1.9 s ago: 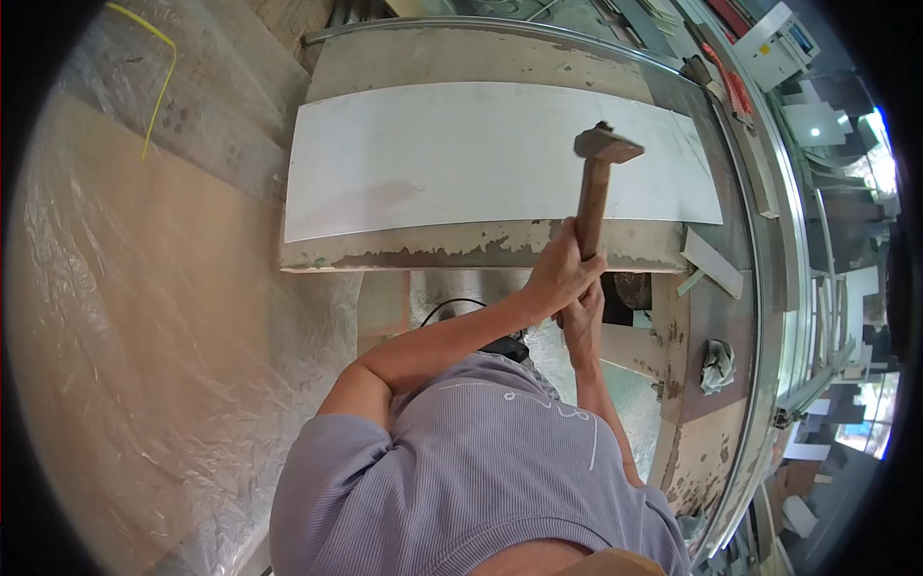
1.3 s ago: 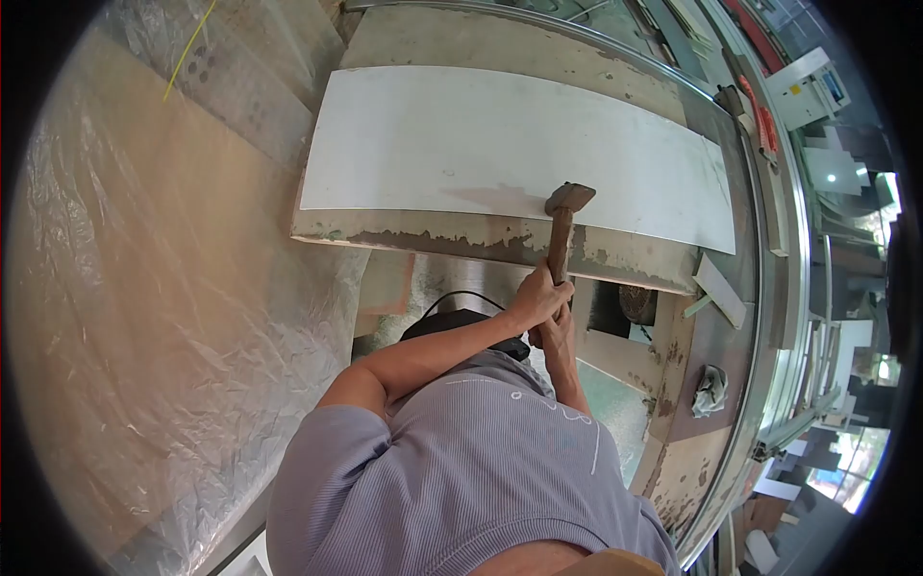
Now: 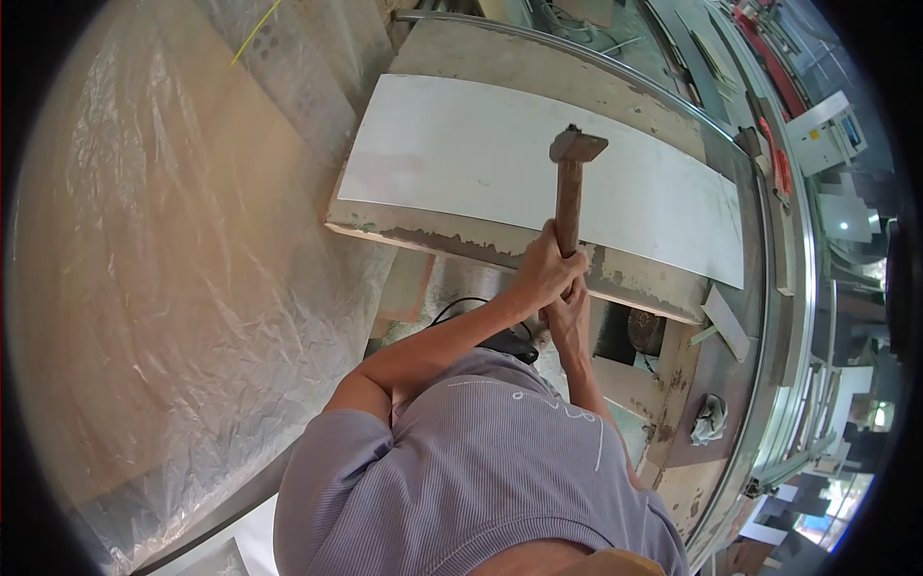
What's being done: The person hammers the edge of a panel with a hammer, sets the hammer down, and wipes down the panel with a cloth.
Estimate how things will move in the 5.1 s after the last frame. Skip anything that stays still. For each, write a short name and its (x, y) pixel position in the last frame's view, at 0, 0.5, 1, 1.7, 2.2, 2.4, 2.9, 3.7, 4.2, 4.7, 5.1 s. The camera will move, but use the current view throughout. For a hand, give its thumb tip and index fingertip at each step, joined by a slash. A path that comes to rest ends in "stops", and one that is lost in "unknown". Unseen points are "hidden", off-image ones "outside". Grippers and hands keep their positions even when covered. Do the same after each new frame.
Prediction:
hammer with wooden handle: (570, 194) (504, 216) (506, 219) (506, 219) (505, 220) (505, 219) (499, 208) (395, 193) (401, 205) stops
left hand: (580, 253)/(563, 238) (525, 257)/(517, 255) (525, 265)/(510, 257) (525, 266)/(511, 257) (522, 265)/(510, 255) (521, 265)/(510, 256) (517, 252)/(509, 249) (428, 218)/(428, 221) (432, 225)/(426, 226) (436, 232)/(427, 227) (436, 232)/(428, 226)
right hand: (543, 280)/(550, 279) (500, 283)/(508, 286) (498, 292)/(506, 289) (498, 291)/(506, 289) (498, 291)/(505, 289) (498, 290)/(505, 288) (491, 282)/(501, 283) (423, 254)/(434, 243) (427, 270)/(436, 263) stops

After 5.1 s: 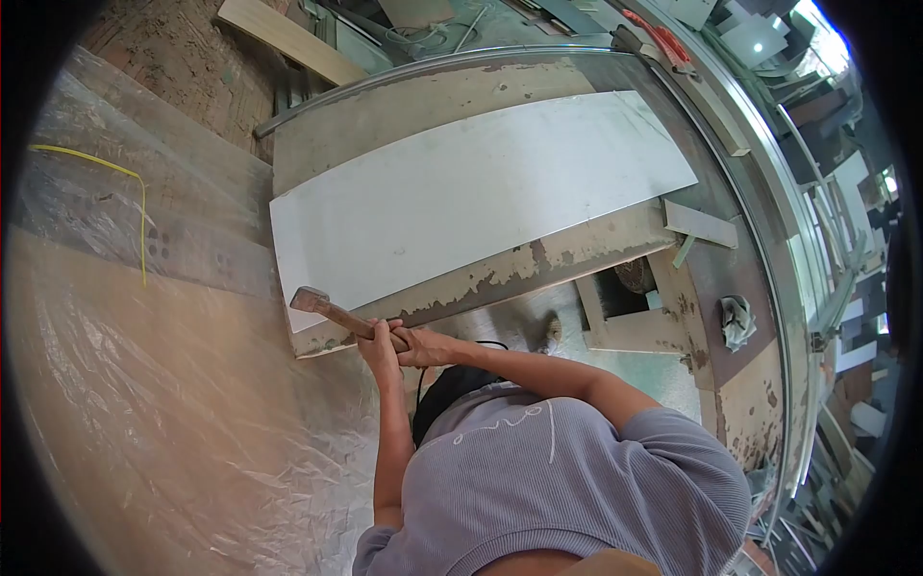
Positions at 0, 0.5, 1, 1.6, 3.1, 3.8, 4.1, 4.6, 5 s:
hammer with wooden handle: (342, 317) (342, 318) (330, 303) (374, 228) (473, 143) (504, 176) (505, 176) (535, 158) (620, 109)
left hand: (381, 322)/(373, 318) (382, 322)/(375, 319) (370, 308)/(374, 312) (412, 245)/(417, 252) (510, 179)/(497, 173) (534, 198)/(524, 205) (537, 196)/(527, 205) (559, 186)/(550, 194) (648, 147)/(634, 141)
right hand: (393, 360)/(397, 346) (394, 361)/(396, 346) (383, 348)/(385, 330) (414, 288)/(425, 293) (495, 224)/(500, 212) (535, 234)/(534, 233) (537, 234)/(534, 231) (572, 216)/(555, 217) (628, 177)/(620, 167)

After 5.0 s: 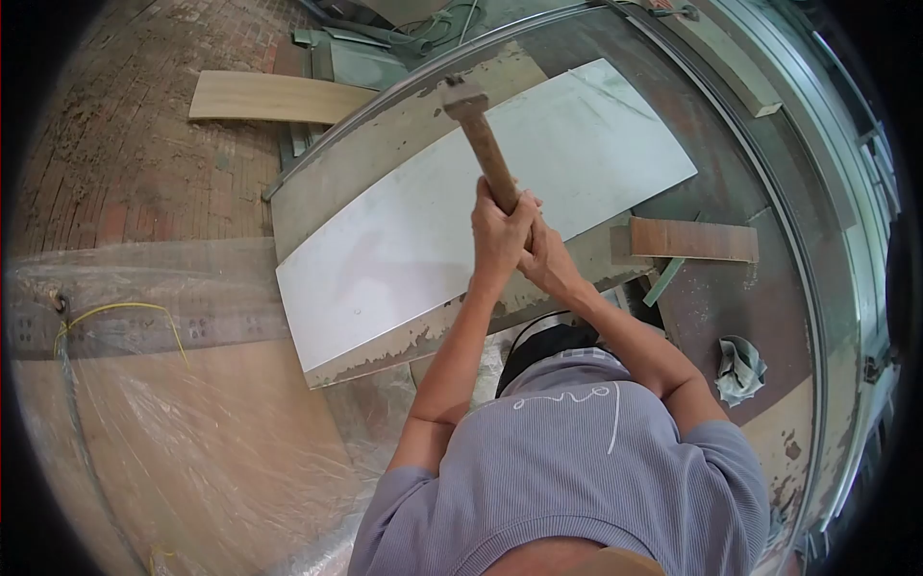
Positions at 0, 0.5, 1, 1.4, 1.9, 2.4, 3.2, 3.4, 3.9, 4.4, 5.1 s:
hammer with wooden handle: (485, 147) (519, 189) (516, 193) (517, 188) (604, 93) (593, 147) (592, 149) (592, 146) (668, 49) (653, 119) (648, 121)
left hand: (526, 193)/(512, 185) (547, 222)/(540, 225) (543, 221)/(542, 226) (547, 218)/(543, 222) (633, 140)/(616, 125) (612, 185)/(602, 188) (611, 185)/(603, 186) (611, 185)/(605, 187) (691, 105)/(677, 86) (663, 159)/(652, 163) (657, 159)/(650, 161)
right hand: (500, 243)/(516, 215) (533, 256)/(540, 256) (530, 260)/(540, 256) (533, 261)/(541, 258) (589, 184)/(602, 165) (591, 212)/(597, 208) (593, 213)/(599, 214) (593, 214)/(599, 214) (641, 137)/(656, 127) (644, 175)/(644, 184) (640, 177)/(645, 174)

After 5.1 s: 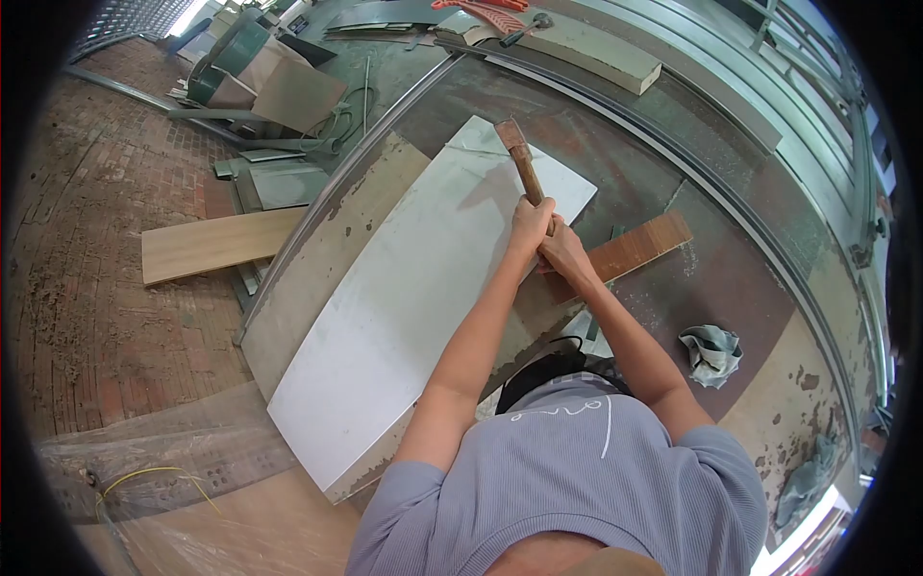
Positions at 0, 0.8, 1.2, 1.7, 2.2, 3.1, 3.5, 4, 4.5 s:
hammer with wooden handle: (525, 168) (542, 125) (583, 180) (575, 205) (574, 210) (516, 292) (520, 298) (519, 294) (486, 298)
left hand: (548, 201)/(543, 204) (567, 175)/(560, 177) (597, 232)/(586, 230) (589, 249)/(580, 254) (588, 250)/(577, 255) (546, 324)/(538, 317) (544, 328)/(540, 325) (543, 330)/(537, 323) (517, 339)/(512, 332)
right hand: (533, 232)/(542, 221) (544, 215)/(557, 207) (567, 260)/(583, 250) (560, 275)/(571, 276) (559, 278)/(571, 274) (527, 361)/(540, 341) (521, 367)/(534, 352) (523, 365)/(538, 341) (497, 382)/(512, 356)

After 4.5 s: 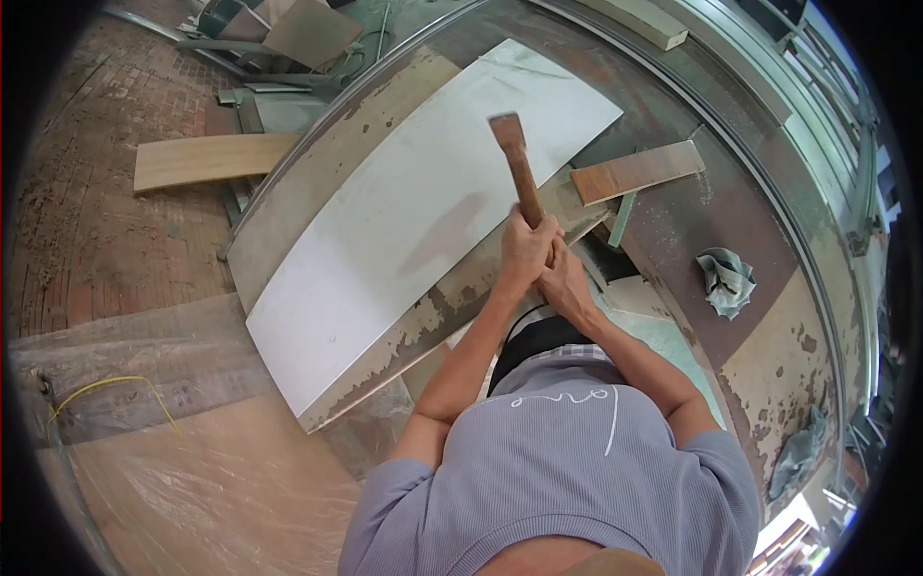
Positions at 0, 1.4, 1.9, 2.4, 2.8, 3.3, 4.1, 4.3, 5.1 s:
hammer with wooden handle: (521, 171) (455, 253) (455, 254) (446, 261) (338, 289) (376, 326) stops
left hand: (551, 215)/(543, 213) (484, 289)/(478, 286) (484, 291)/(477, 286) (473, 296)/(469, 292) (368, 325)/(361, 318) (409, 347)/(408, 345) stops
right hand: (526, 260)/(538, 243) (461, 326)/(474, 315) (461, 328)/(474, 319) (460, 329)/(475, 316) (382, 361)/(394, 334) (408, 383)/(422, 372) stops

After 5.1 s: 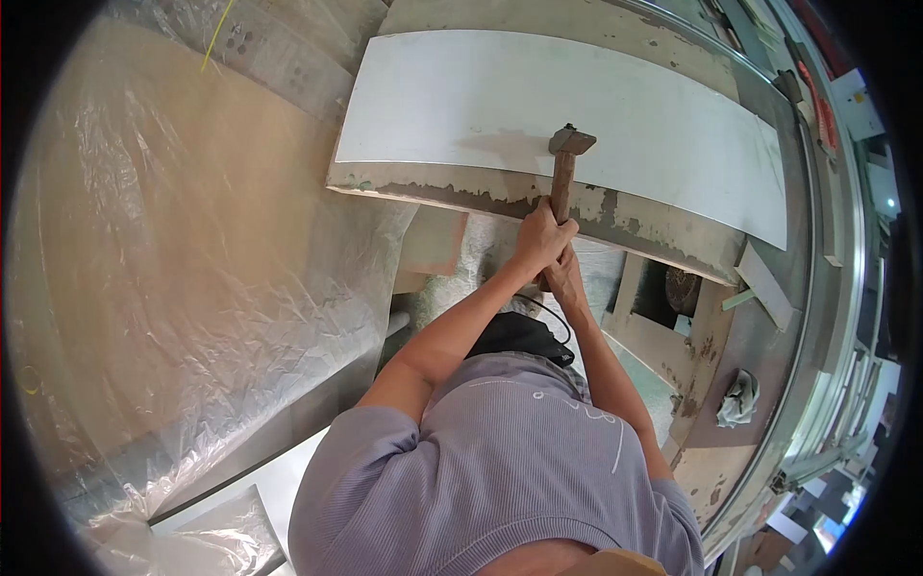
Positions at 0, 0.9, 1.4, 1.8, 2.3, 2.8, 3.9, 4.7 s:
hammer with wooden handle: (562, 174) (436, 128) (454, 159) (457, 161) (459, 162) (459, 163) (323, 133) (362, 158)
left hand: (571, 222)/(554, 212) (459, 182)/(450, 176) (476, 200)/(466, 196) (475, 200)/(463, 196) (475, 202)/(463, 198) (476, 203)/(463, 198) (356, 154)/(351, 146) (392, 177)/(389, 175)
right hand: (538, 249)/(546, 250) (421, 221)/(441, 215) (443, 228)/(458, 228) (446, 232)/(462, 234) (445, 231)/(461, 227) (446, 234)/(462, 227) (351, 202)/(375, 165) (382, 212)/(402, 202)

